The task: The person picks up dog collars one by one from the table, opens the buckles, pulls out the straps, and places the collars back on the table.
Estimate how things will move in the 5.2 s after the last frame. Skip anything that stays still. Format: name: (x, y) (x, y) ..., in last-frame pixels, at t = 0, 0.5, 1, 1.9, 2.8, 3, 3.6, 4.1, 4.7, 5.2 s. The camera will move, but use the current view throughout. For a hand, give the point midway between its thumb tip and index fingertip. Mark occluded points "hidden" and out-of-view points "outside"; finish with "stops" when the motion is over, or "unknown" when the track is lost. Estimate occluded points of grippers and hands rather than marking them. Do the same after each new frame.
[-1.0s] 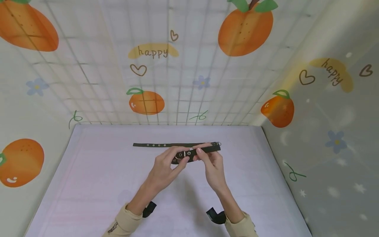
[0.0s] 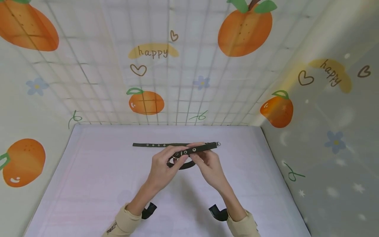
black dog collar: (185, 157) (184, 159) (184, 159) (184, 161) (185, 158) (184, 155) (184, 152) (185, 164) stops
left hand: (199, 151) (198, 150) (195, 149) (194, 150) (196, 152) (193, 149) (189, 146) (185, 146) (186, 146) (182, 145)
right hand: (201, 149) (199, 151) (197, 153) (199, 158) (197, 156) (201, 151) (206, 149) (215, 146) (219, 144) (225, 144)

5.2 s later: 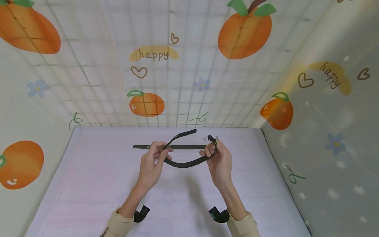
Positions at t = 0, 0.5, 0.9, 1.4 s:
left hand: (182, 147) (179, 146) (176, 145) (171, 145)
right hand: (225, 146) (227, 143) (229, 141) (230, 139)

